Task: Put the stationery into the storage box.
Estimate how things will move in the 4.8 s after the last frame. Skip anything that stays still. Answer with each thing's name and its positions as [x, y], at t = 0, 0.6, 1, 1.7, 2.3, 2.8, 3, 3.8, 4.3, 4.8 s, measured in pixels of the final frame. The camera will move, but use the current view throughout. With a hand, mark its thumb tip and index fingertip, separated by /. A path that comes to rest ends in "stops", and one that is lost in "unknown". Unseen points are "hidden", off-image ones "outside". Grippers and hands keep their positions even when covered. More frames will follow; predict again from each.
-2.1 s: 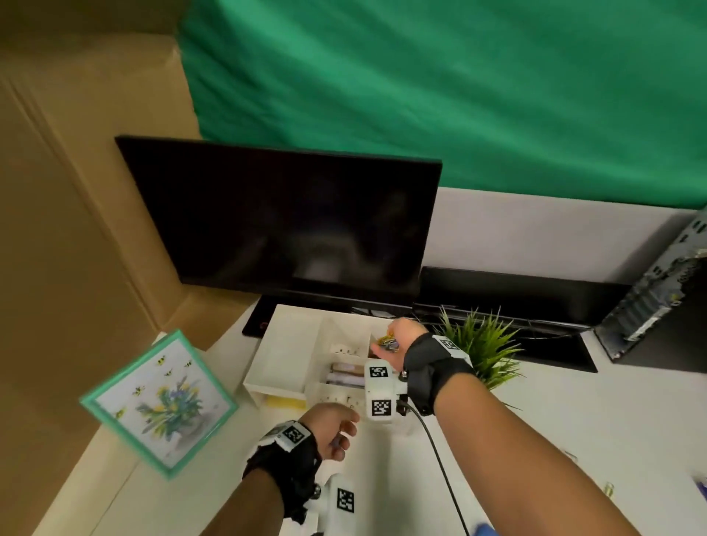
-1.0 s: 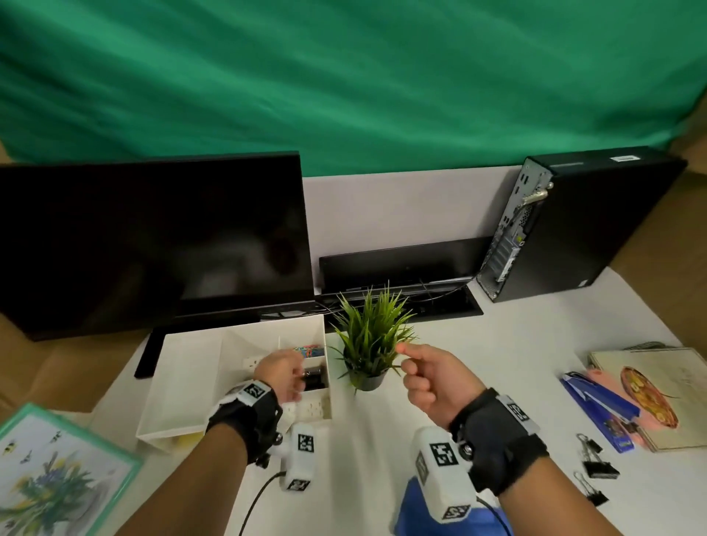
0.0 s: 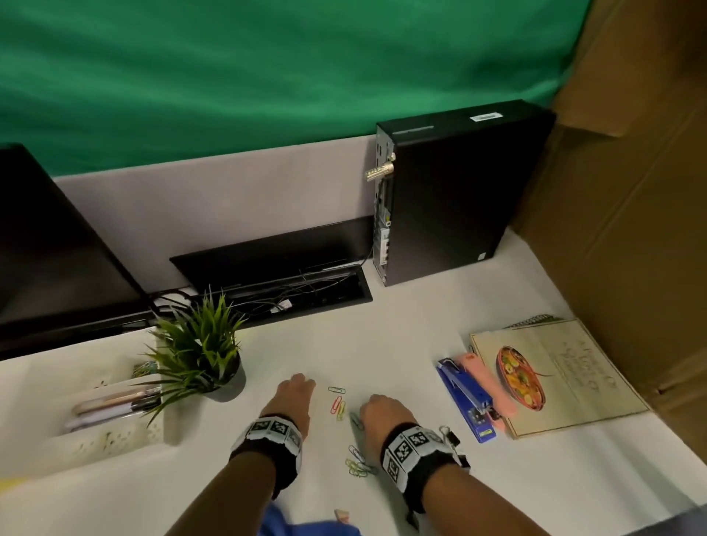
yellow paper clip: [341, 410] [341, 410] [341, 410] [341, 410] [341, 410] [341, 410] [341, 410] [345, 430] hidden hidden
dark green paper clip: [336, 389] [336, 389] [336, 389] [336, 389] [336, 389] [336, 389] [336, 389] [336, 389] [354, 388] [376, 386]
left hand: [296, 407]/[312, 375] [315, 404]/[313, 401] [343, 407]/[327, 390] [328, 427]/[318, 427] [342, 453]/[339, 452] [341, 480]/[338, 477] [324, 439]/[324, 447] [338, 433]/[336, 425] [321, 446]/[330, 445] [359, 472]/[351, 471]
right hand: [373, 426]/[372, 417] [354, 412]/[362, 403] [355, 433]/[362, 429] [356, 455]/[367, 455] [367, 465]/[373, 460] [376, 454]/[374, 466] [359, 467]/[359, 464] [356, 402]/[358, 410] [334, 406]/[348, 415] [361, 356]/[366, 380]

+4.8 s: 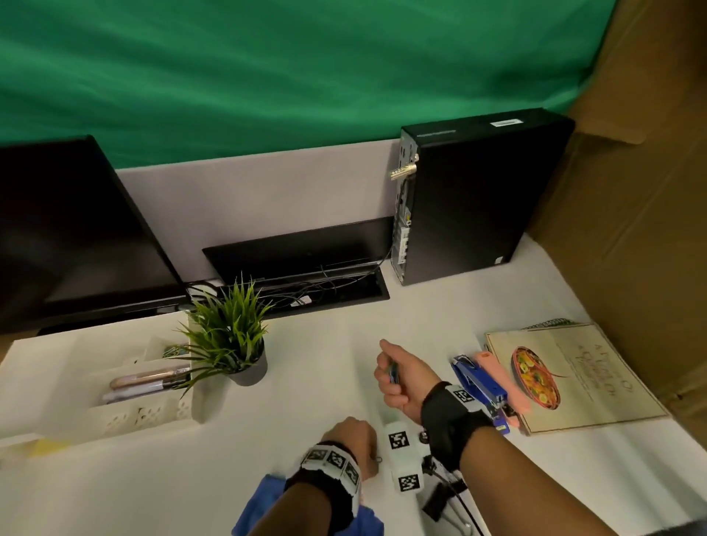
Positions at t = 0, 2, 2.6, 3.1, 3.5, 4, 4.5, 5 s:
left hand: [373, 456]/[365, 456] [157, 343]/[163, 324] [262, 447]/[241, 456] [442, 503]/[442, 472] [449, 474]/[449, 450] [436, 445]/[427, 443] [352, 432]/[362, 430] [195, 425]/[188, 436]
right hand: [380, 344]/[385, 365] [200, 420]/[208, 423] [348, 432]/[346, 444] [477, 445]/[471, 432] [464, 437]/[465, 426] [496, 437]/[489, 432] [437, 398]/[446, 429] [236, 404]/[265, 428]

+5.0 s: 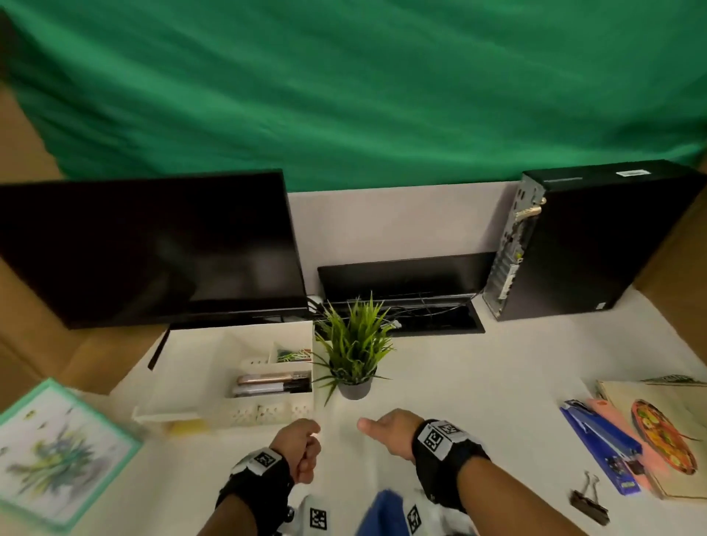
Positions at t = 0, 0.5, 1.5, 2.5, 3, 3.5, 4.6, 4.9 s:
large black binder clip: [589, 506] [589, 506] [589, 506] [547, 473] [526, 456] [324, 419] hidden hidden
large black binder clip: outside outside outside outside [480, 476] [272, 433] hidden hidden
left hand: [312, 431]/[311, 440] [228, 422]/[230, 425] [289, 403]/[284, 409] outside/[551, 522] [487, 479]/[478, 493] [288, 428]/[276, 440] [242, 352]/[242, 352] [306, 392]/[301, 401]
right hand: [355, 416]/[383, 443] [240, 367]/[236, 362] [331, 454]/[314, 450] [580, 505]/[579, 496] [502, 436]/[509, 472] [314, 423]/[319, 426] [302, 424]/[286, 412] [381, 463]/[371, 453]

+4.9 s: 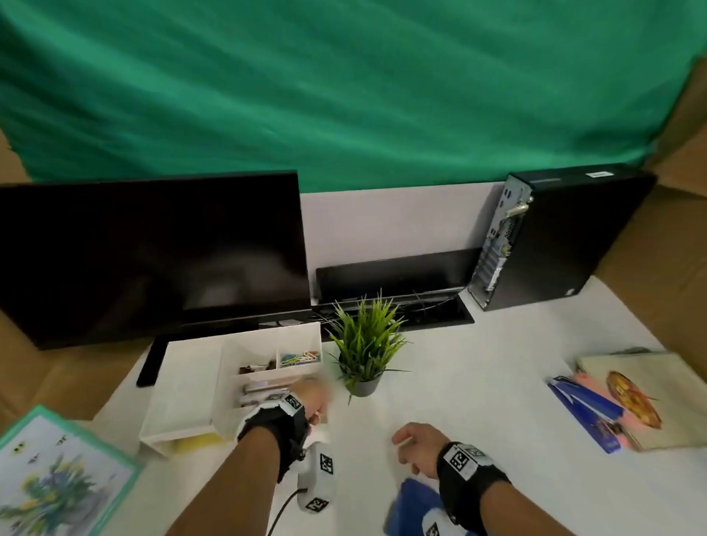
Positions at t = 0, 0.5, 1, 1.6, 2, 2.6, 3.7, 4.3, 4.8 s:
blue stapler: [587, 412] [587, 412] [587, 412] [532, 397] [475, 365] [204, 394] [175, 360] [170, 373] [166, 383]
pink stapler: [608, 401] [608, 401] [608, 401] [562, 400] [506, 362] [283, 361] [204, 366] [198, 381] [197, 380]
left hand: [327, 391]/[326, 400] [459, 419]/[452, 434] [571, 398]/[562, 411] [546, 387]/[545, 405] [492, 385]/[488, 385] [214, 388]/[209, 399] [174, 365]/[153, 372] [164, 347]/[155, 351] [325, 398]/[320, 403]
right hand: [403, 452]/[391, 444] [551, 399]/[545, 397] [607, 409]/[606, 404] [563, 420]/[568, 420] [501, 389]/[509, 382] [273, 376]/[286, 375] [181, 378]/[210, 380] [203, 372]/[214, 381] [327, 441]/[327, 440]

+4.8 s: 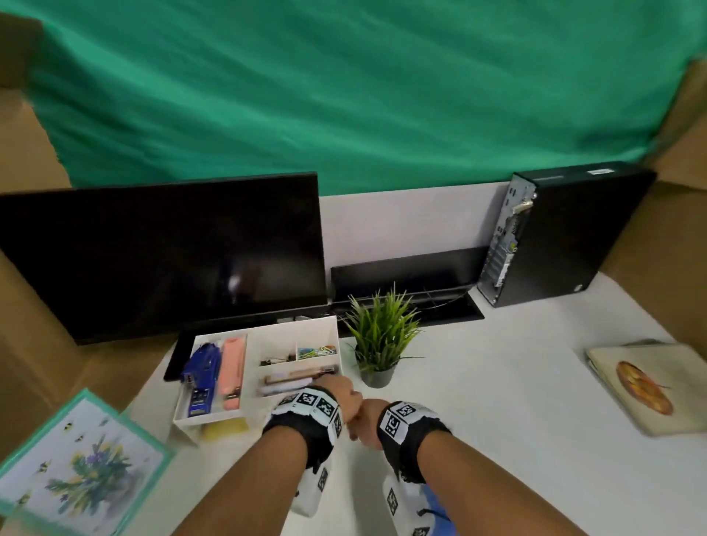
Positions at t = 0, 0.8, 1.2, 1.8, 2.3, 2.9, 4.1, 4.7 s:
cream cookbook: [656, 387] [678, 391] [676, 387] [492, 372] [456, 393] [419, 374] stops
dark jungle-print spiral notebook: [656, 344] [656, 344] [656, 344] [656, 344] [656, 344] [672, 378] [540, 369] [499, 392]
bright green spiral notebook: hidden hidden hidden hidden hidden hidden [689, 377] [670, 374]
left hand: [352, 385]/[346, 391] [563, 422]/[579, 430] [546, 418]/[556, 424] [460, 397]/[443, 393] [427, 431]/[412, 414] [546, 397]/[548, 400] [500, 374]/[475, 367] [479, 424]/[440, 397]
right hand: [354, 426]/[353, 427] [667, 444]/[674, 430] [672, 416]/[672, 416] [547, 394]/[535, 377] [501, 406]/[492, 403] [653, 411]/[652, 400] [589, 375]/[585, 370] [625, 403]/[633, 399]

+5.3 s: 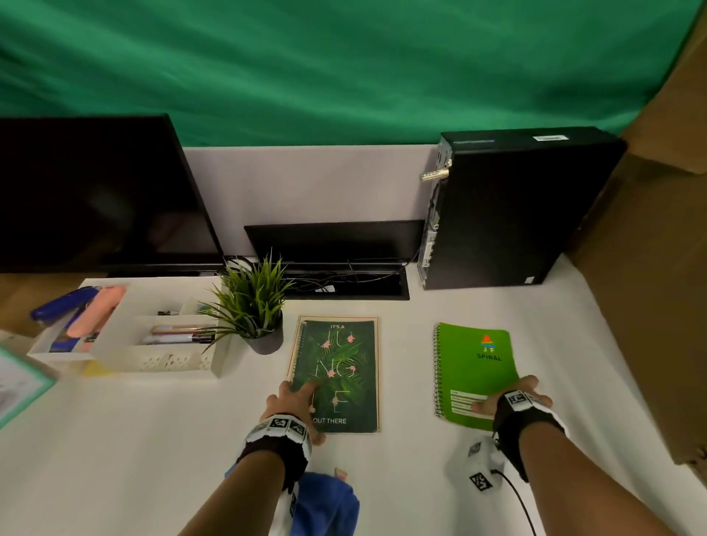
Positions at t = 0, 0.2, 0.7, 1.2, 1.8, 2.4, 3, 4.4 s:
bright green spiral notebook: [476, 374] [476, 372] [455, 368] [394, 331] [335, 361] stops
blue cloth: [320, 504] [320, 504] [320, 504] [320, 504] [320, 504] [306, 496] [306, 485] [433, 329]
left hand: [322, 439]/[318, 382] [322, 441]/[317, 384] [317, 437]/[315, 385] [364, 366]/[346, 342] [300, 392]/[300, 367] [271, 434]/[268, 421] [261, 450]/[249, 440] [400, 314]/[406, 305]
right hand: [471, 408]/[519, 398] [487, 408]/[518, 399] [487, 393]/[490, 388] [412, 368]/[410, 344] [358, 383]/[373, 368] [309, 465]/[322, 456] [299, 495]/[312, 474] [464, 325]/[462, 313]

